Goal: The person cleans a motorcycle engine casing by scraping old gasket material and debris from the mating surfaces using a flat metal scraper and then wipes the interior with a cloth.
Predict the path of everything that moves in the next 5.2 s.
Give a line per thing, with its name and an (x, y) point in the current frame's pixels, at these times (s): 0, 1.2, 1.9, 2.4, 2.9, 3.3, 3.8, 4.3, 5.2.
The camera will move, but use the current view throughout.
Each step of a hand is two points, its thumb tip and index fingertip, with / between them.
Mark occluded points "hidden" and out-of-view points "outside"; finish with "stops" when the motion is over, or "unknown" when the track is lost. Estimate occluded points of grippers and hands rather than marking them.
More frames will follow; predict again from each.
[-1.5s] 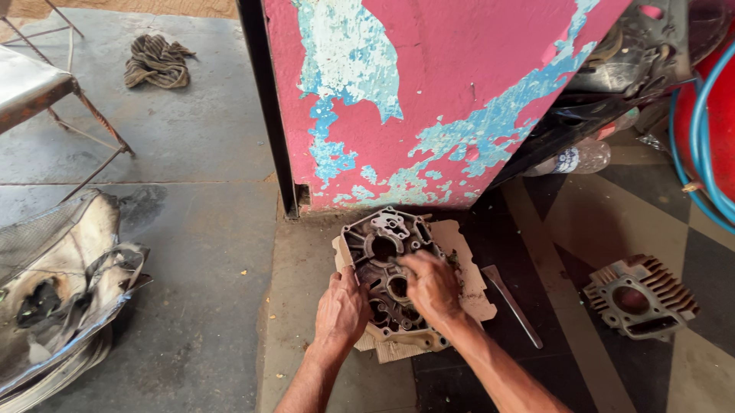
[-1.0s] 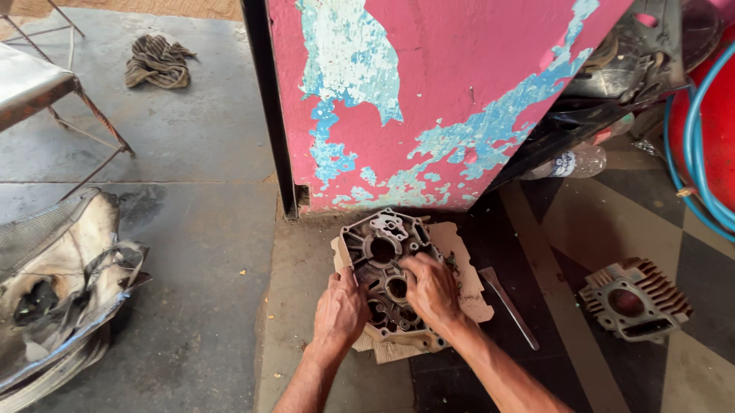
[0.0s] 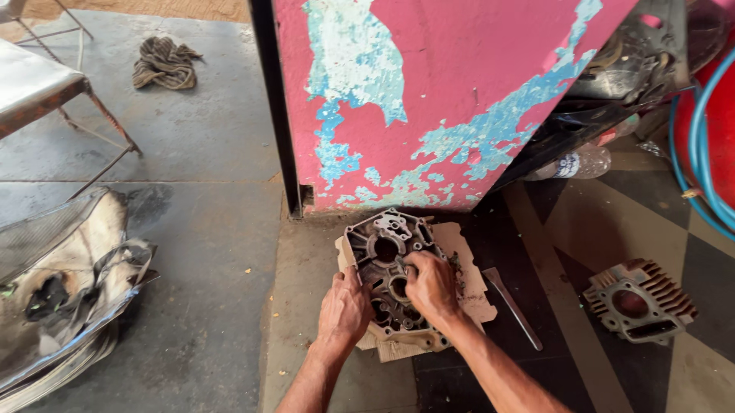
small flat scraper blade: (401, 263) (395, 269) (413, 258) (408, 253) (400, 261) (395, 263) (390, 260) (385, 259) (382, 260)
right hand: (406, 270)/(402, 269) (399, 275)/(396, 266) (420, 264)/(409, 252) (412, 258)/(404, 249) (407, 264)/(398, 259) (401, 265)/(393, 257) (399, 264)/(392, 256) stops

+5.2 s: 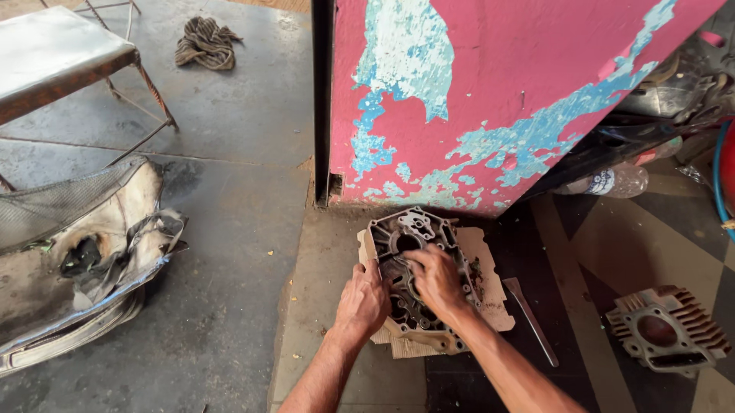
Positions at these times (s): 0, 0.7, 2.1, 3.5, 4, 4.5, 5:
small flat scraper blade: (404, 260) (448, 266) (423, 315) (487, 303) (475, 302) (475, 305) (446, 290)
right hand: (415, 265)/(410, 257) (450, 265)/(448, 258) (435, 328)/(426, 312) (488, 309)/(486, 296) (483, 313)/(477, 304) (487, 313)/(484, 305) (464, 294)/(458, 289)

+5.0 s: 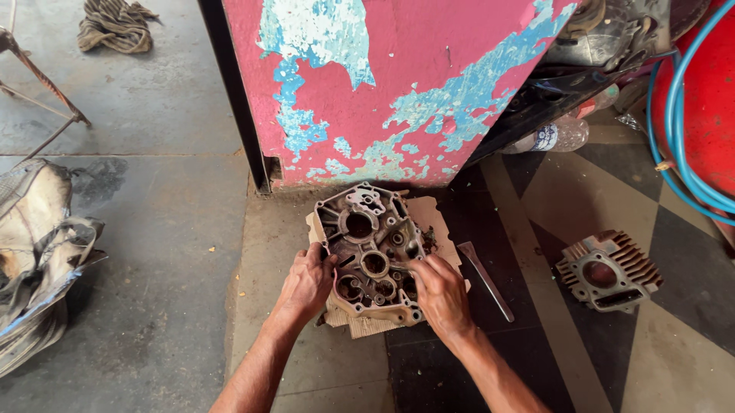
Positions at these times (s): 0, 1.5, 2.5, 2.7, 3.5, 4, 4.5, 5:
small flat scraper blade: (402, 266) (408, 266) (421, 264) (408, 261) (419, 266) (404, 260) (407, 260) (410, 260)
right hand: (420, 268)/(413, 263) (434, 266)/(420, 267) (447, 260)/(432, 264) (433, 261)/(425, 267) (444, 260)/(430, 264) (423, 252)/(419, 265) (420, 253)/(417, 264) (429, 256)/(419, 260)

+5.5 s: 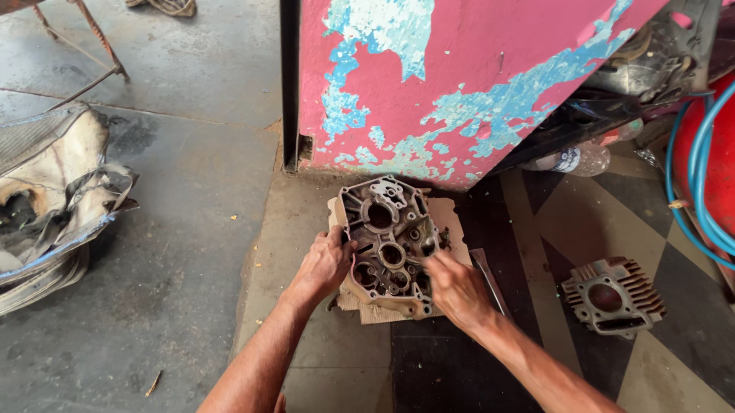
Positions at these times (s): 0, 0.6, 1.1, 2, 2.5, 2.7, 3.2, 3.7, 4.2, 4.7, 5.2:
small flat scraper blade: (418, 260) (429, 264) (422, 264) (418, 268) (429, 267) (431, 269) hidden hidden hidden hidden (424, 273)
right hand: (439, 267)/(427, 264) (447, 270)/(437, 271) (442, 271)/(433, 273) (433, 267)/(425, 267) (439, 272)/(431, 269) (441, 272)/(434, 271) (440, 274)/(426, 270) (441, 269)/(428, 263) (449, 284)/(436, 275) (438, 278)/(429, 275) (435, 282)/(428, 278)

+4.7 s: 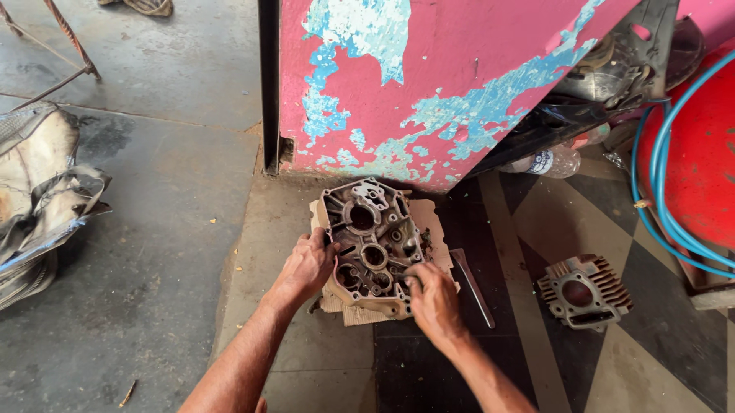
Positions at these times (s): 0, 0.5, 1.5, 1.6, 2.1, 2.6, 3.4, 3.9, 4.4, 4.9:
metal engine crankcase half: (372, 247) (371, 247) (372, 247) (372, 248) (372, 247) (374, 251) (377, 259) (378, 260) (381, 262) (382, 255)
small flat scraper blade: hidden (409, 272) (406, 273) (406, 278) (400, 274) (418, 271) (430, 289) (444, 298) (436, 321) (439, 313)
left hand: (335, 245)/(323, 235) (335, 246)/(322, 238) (337, 246)/(324, 240) (336, 246)/(323, 238) (335, 244)/(322, 239) (336, 248)/(323, 241) (357, 305)/(330, 262) (365, 337)/(355, 288) (378, 351)/(365, 297) (369, 343)/(366, 291)
right hand: (422, 277)/(413, 274) (420, 281)/(413, 277) (418, 275)/(413, 274) (412, 276)/(408, 274) (405, 273)/(399, 270) (422, 272)/(419, 269) (432, 296)/(427, 286) (445, 303)/(443, 289) (442, 331)/(439, 316) (444, 326)/(441, 312)

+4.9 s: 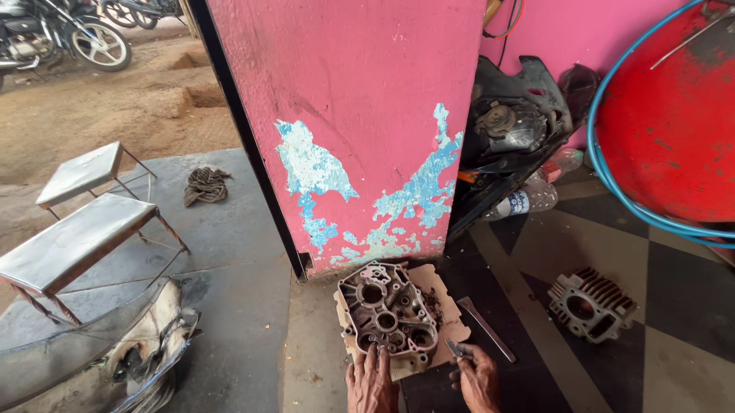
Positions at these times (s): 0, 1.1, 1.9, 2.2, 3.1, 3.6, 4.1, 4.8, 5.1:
metal engine crankcase half: (386, 312) (378, 333) (328, 264) (344, 262) (316, 281) (367, 307) stops
small flat scraper blade: (456, 350) (414, 333) hidden hidden (397, 315) hidden hidden hidden hidden
long flat steel chisel: (487, 329) (487, 329) (487, 329) (487, 329) (487, 329) (487, 329) (471, 329) (467, 327) (466, 326)
torn cardboard sheet: (404, 321) (404, 321) (392, 318) (405, 325) (378, 310) stops
left hand: (394, 386)/(381, 343) (425, 368)/(421, 355) (324, 244)/(333, 233) (339, 245)/(332, 236) (295, 257)/(281, 265) (322, 281)/(326, 289) (316, 292)/(308, 288) (319, 289)/(320, 289) (319, 289)/(321, 288)
right hand: (462, 360)/(459, 349) (422, 338)/(417, 327) (387, 295)/(397, 286) (395, 264)/(399, 256) (413, 360)/(412, 366) (422, 326)/(423, 326) (475, 345)/(482, 336) (468, 338)/(483, 336) (468, 335)/(481, 334)

